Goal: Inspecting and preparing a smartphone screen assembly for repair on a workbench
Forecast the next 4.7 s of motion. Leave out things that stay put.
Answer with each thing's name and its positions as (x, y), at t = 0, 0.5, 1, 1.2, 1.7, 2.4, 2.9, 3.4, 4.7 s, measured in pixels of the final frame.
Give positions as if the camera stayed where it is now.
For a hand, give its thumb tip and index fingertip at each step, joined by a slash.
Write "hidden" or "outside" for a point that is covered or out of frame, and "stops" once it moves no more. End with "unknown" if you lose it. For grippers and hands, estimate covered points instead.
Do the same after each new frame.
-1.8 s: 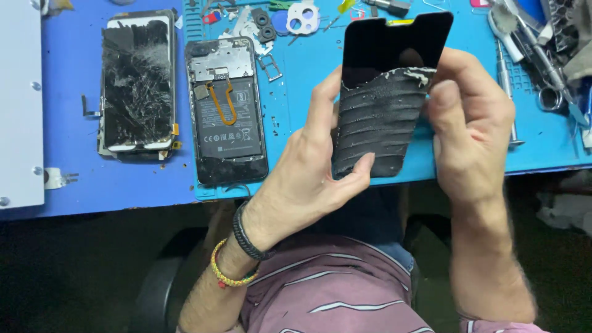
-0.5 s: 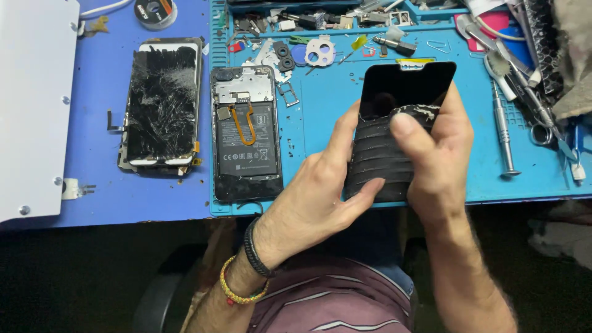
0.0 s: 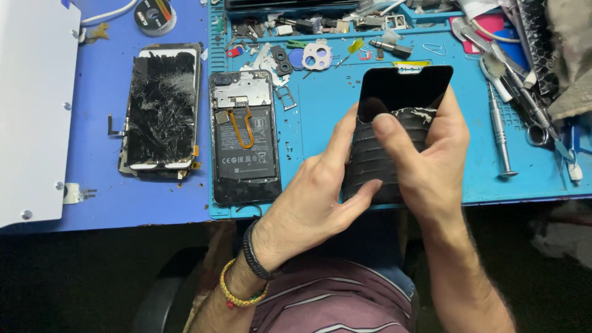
left hand: (379, 186)/(361, 104) (380, 185)/(361, 104) (388, 187)/(379, 95) (386, 186)/(375, 96) (386, 186)/(371, 97) (384, 184)/(368, 102) stops
right hand: (380, 117)/(398, 87) (378, 111)/(397, 89) (386, 113)/(394, 89) (396, 127)/(398, 90) (390, 124)/(397, 89) (404, 125)/(403, 85) (411, 118)/(408, 79) (409, 113)/(407, 79) (411, 107)/(405, 77)

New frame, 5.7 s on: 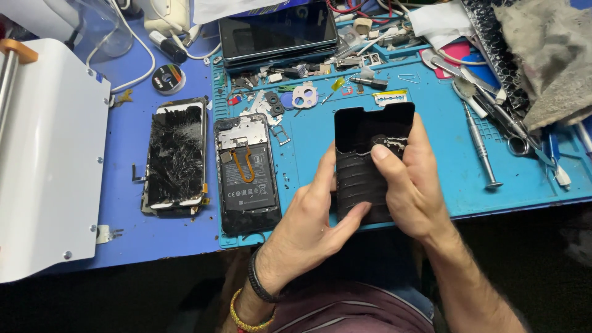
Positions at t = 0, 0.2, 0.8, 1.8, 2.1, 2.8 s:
right hand: (381, 145)/(374, 114) (358, 143)/(369, 120) (378, 140)/(377, 113) (388, 138)/(373, 112) (370, 136)/(370, 116) (397, 149)/(377, 113)

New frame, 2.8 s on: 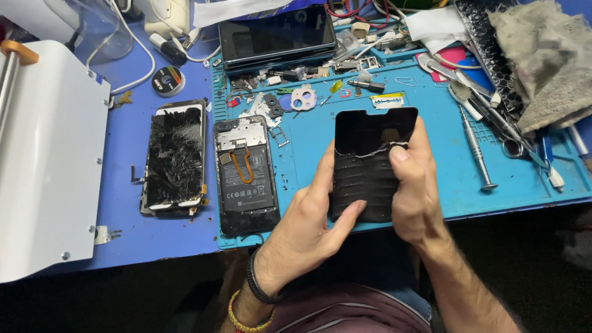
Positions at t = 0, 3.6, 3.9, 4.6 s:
black notched phone screen with peeling adhesive layer: (372, 165) (371, 168) (382, 169) (380, 177)
right hand: (395, 151)/(375, 115) (392, 147)/(371, 126) (400, 138)/(374, 118) (401, 144)/(373, 117)

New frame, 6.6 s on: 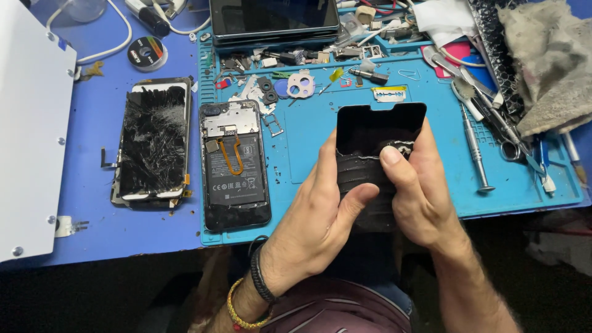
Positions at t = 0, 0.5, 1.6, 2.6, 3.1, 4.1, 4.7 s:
left hand: (373, 188)/(346, 125) (376, 192)/(359, 143) (376, 190)/(364, 147) (377, 193)/(364, 152) (378, 193)/(362, 153) stops
right hand: (389, 147)/(377, 112) (395, 141)/(375, 123) (407, 153)/(378, 135) (398, 153)/(378, 133) (392, 154)/(377, 135) (394, 155)/(374, 130) (389, 146)/(374, 123)

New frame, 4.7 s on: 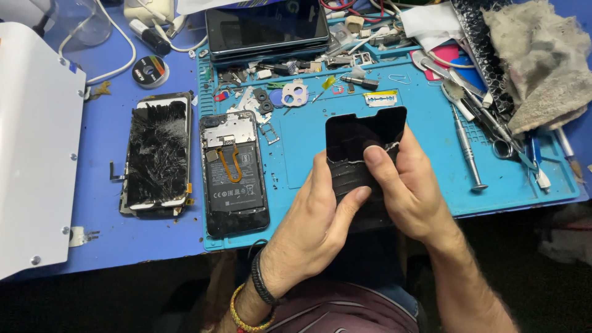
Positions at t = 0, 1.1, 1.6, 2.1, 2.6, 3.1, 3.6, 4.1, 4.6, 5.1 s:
right hand: (375, 150)/(362, 128) (402, 159)/(379, 121) (384, 150)/(362, 158) (385, 149)/(374, 169) (387, 144)/(366, 149) (382, 152)/(373, 165) (380, 147)/(375, 166) (377, 146)/(368, 162) (392, 153)/(384, 156) (402, 149)/(398, 180)

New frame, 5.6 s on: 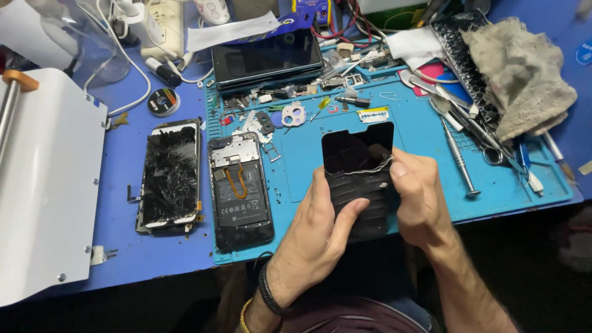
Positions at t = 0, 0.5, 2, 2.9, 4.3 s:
right hand: (396, 164)/(399, 189) (394, 157)/(406, 183) (387, 151)/(398, 180) (387, 152)/(390, 179) (402, 156)/(387, 181)

